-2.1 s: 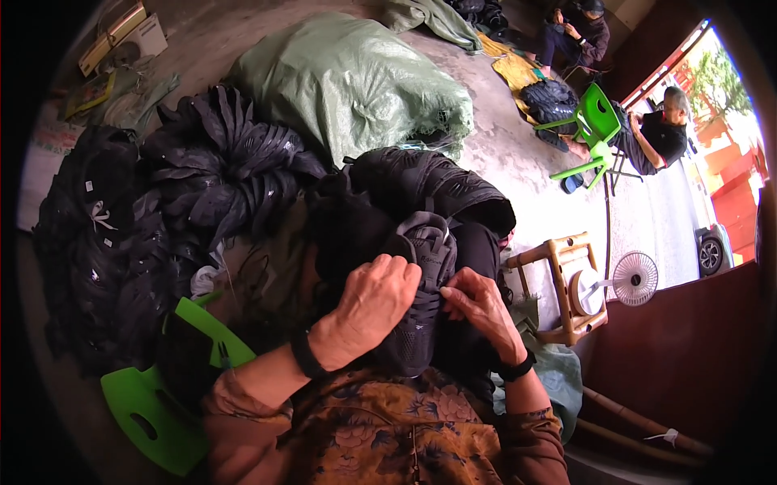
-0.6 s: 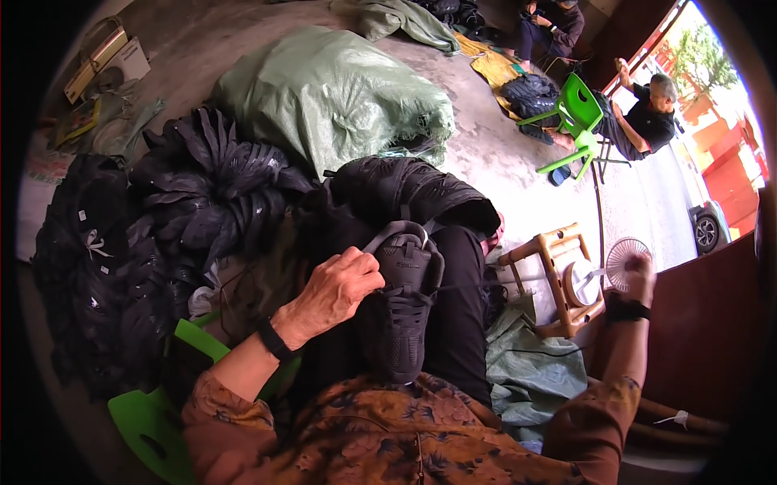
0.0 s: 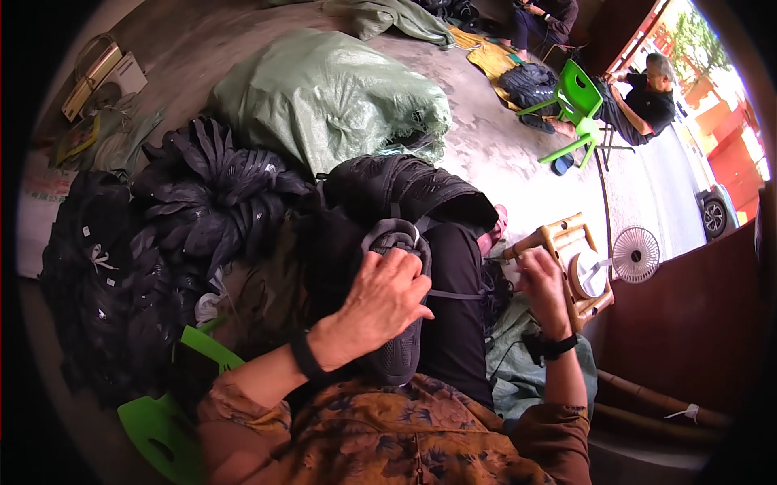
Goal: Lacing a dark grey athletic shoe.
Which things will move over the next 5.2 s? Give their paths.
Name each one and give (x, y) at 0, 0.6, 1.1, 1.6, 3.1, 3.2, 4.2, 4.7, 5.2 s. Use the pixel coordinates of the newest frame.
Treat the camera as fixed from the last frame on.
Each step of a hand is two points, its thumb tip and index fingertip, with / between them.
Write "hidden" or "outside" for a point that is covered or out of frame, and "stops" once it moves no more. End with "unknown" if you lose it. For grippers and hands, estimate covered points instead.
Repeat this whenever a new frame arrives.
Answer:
dark grey flat shoelace: (455, 295) (447, 290) (450, 281) (378, 283) (412, 286) (415, 286) (408, 292) stops
left hand: (424, 305)/(420, 289) (427, 301)/(431, 290) (377, 291)/(391, 262) (369, 285)/(371, 272) (199, 210)/(201, 202) (198, 211)/(200, 204) (368, 293)/(370, 290) (361, 284)/(358, 277) (373, 281)/(368, 281)
right hand: (528, 257)/(524, 262) (467, 276)/(461, 281) (526, 253)/(524, 250) (398, 291)/(391, 280) (628, 255)/(627, 246) (617, 257)/(616, 250) (437, 287)/(445, 304) (433, 283)/(445, 293) (430, 282)/(444, 288)

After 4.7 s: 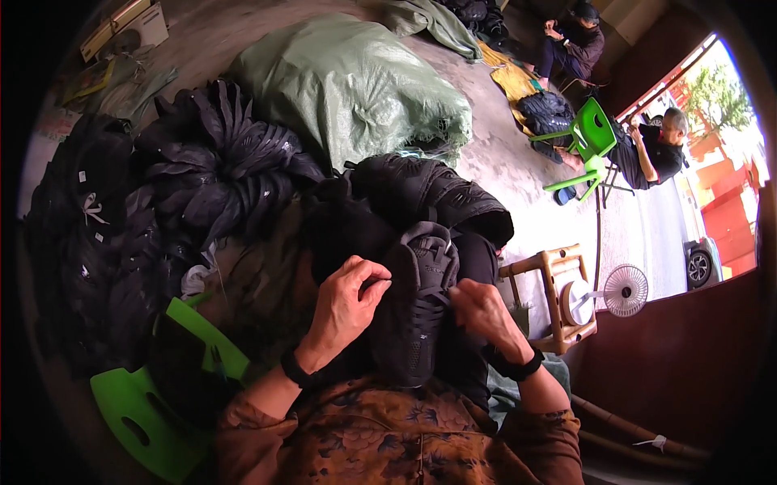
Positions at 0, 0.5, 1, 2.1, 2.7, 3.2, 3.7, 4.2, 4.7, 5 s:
dark grey flat shoelace: (427, 295) (428, 294) (434, 296) (475, 292) (452, 271) (466, 270) (472, 273) (464, 278) (480, 270) (539, 256)
left hand: (386, 283)/(385, 275) (398, 281)/(397, 281) (409, 287)/(407, 286) (403, 285)/(412, 278) (431, 258)/(436, 258) (405, 290)/(426, 266) (430, 309)/(437, 293) (434, 297)/(431, 297) (454, 308)/(466, 277) (436, 280)/(445, 237)
right hand: (452, 290)/(459, 301) (449, 289)/(460, 296) (451, 290)/(462, 281) (674, 229)/(669, 234) (487, 273)/(478, 273) (632, 229)/(631, 222) (620, 227)/(610, 225) (497, 277)/(488, 279) (516, 256)/(504, 258) (605, 253)/(592, 247)

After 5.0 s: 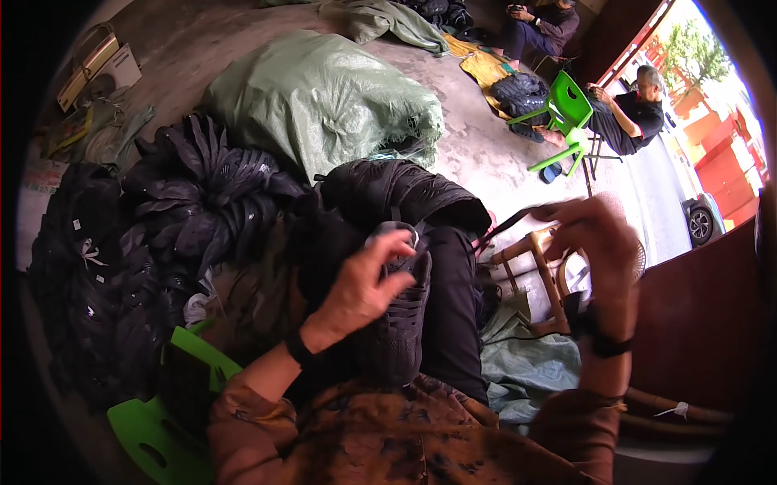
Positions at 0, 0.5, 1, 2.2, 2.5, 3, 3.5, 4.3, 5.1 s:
dark grey flat shoelace: (486, 238) (502, 273) (515, 251) (393, 290) (401, 288) (400, 293) (397, 293) (398, 294) (406, 297)
left hand: (401, 278)/(401, 235) (455, 289)/(470, 261) (467, 266)/(476, 235) (234, 288)/(238, 287) (331, 272)/(334, 267) (363, 278)/(367, 272) (365, 280)/(363, 267) (369, 279)/(367, 274) (376, 280)/(376, 282)

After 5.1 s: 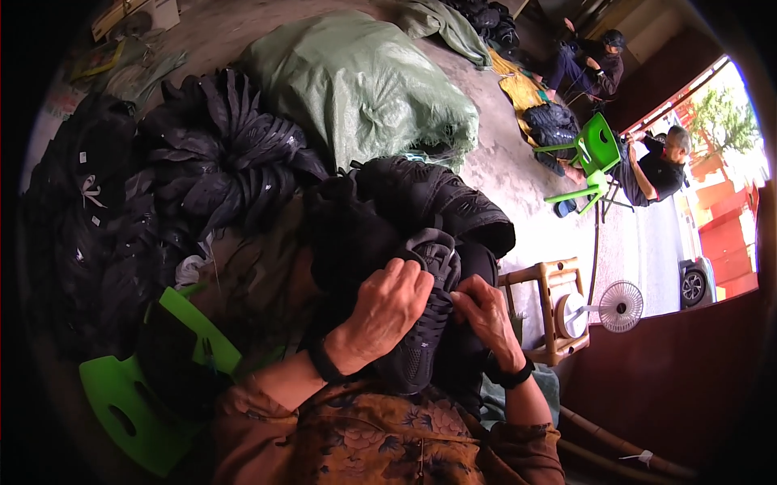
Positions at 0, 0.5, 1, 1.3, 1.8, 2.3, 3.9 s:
dark grey athletic shoe upper: (419, 318) (418, 312) (429, 308) (429, 311) (433, 325) (441, 326) (420, 312)
dark grey flat shoelace: (435, 307) (428, 298) (443, 297) (456, 292) (484, 278) (503, 282) (411, 316)
left hand: (411, 285)/(413, 287) (400, 287)/(403, 276) (404, 283)/(418, 275) (430, 293)/(444, 276) (464, 277)/(466, 273) (458, 305)/(457, 299) (401, 337)/(422, 264)
right hand: (454, 294)/(460, 297) (459, 304)/(466, 289) (537, 249)/(529, 252) (532, 242)/(524, 245) (537, 244)/(526, 240) (594, 251)/(581, 245) (425, 292)/(422, 280)

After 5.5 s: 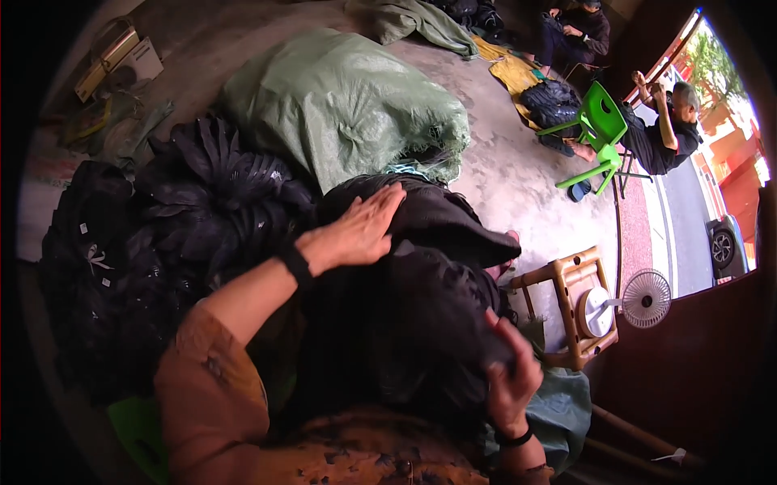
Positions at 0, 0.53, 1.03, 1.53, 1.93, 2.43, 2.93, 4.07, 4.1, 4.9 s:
dark grey athletic shoe upper: (452, 227) (467, 221) (453, 233) stops
dark grey athletic shoe upper: (443, 309) (400, 325) (398, 325) (389, 337) (386, 347) (391, 352) (379, 347) stops
left hand: (386, 239)/(400, 193) (370, 355)/(353, 312) (401, 354)/(361, 318) (343, 305)/(366, 300) (346, 324)/(328, 326) (403, 320)/(395, 314) (390, 289)/(384, 297) (375, 302)/(369, 293) (374, 299)/(368, 294) (381, 275)/(376, 268)
right hand: (481, 359)/(503, 321) (506, 252)/(506, 248) (419, 275)/(435, 267) (435, 266)/(423, 258) (445, 311)/(422, 279) (443, 301)/(435, 274) (396, 374)/(379, 353) (492, 333)/(488, 325) (493, 331)/(489, 324) (425, 325)/(424, 296)

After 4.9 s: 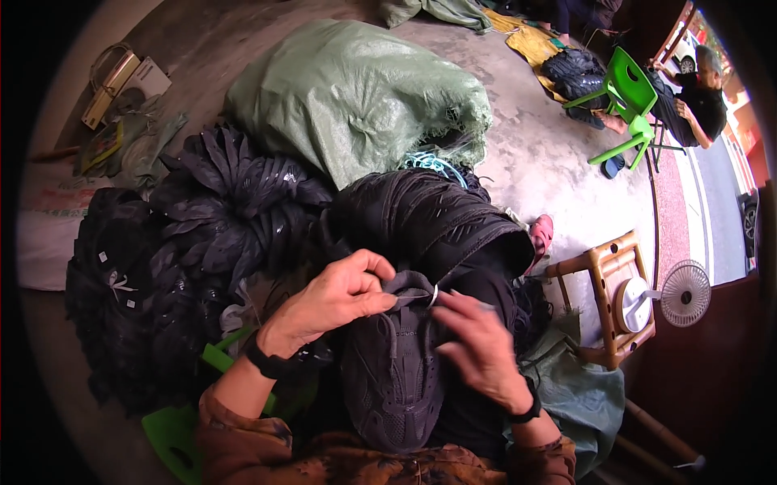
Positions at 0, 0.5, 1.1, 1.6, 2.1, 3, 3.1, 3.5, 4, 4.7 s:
dark grey athletic shoe upper: (393, 364) (390, 362) (390, 363) (391, 365) (397, 356) (411, 360) stops
dark grey flat shoelace: hidden hidden hidden hidden hidden (533, 345) (542, 336) (431, 460) (399, 363) (464, 466)
left hand: (391, 293)/(388, 283) (352, 306)/(347, 299) (407, 269)/(401, 263) (371, 283)/(366, 283) (331, 294)/(335, 287) (402, 359)/(380, 297) (397, 358)/(358, 298) (389, 481)/(418, 459) (160, 309)/(164, 294) (109, 302)/(112, 294)
right hand: (446, 340)/(443, 310) (430, 350)/(427, 321) (428, 357)/(423, 329) (433, 352)/(428, 328) (549, 307)/(543, 301) (537, 341)/(531, 342) (551, 338)/(542, 339) (459, 468)/(442, 460) (653, 340)/(651, 321) (711, 379)/(710, 375)

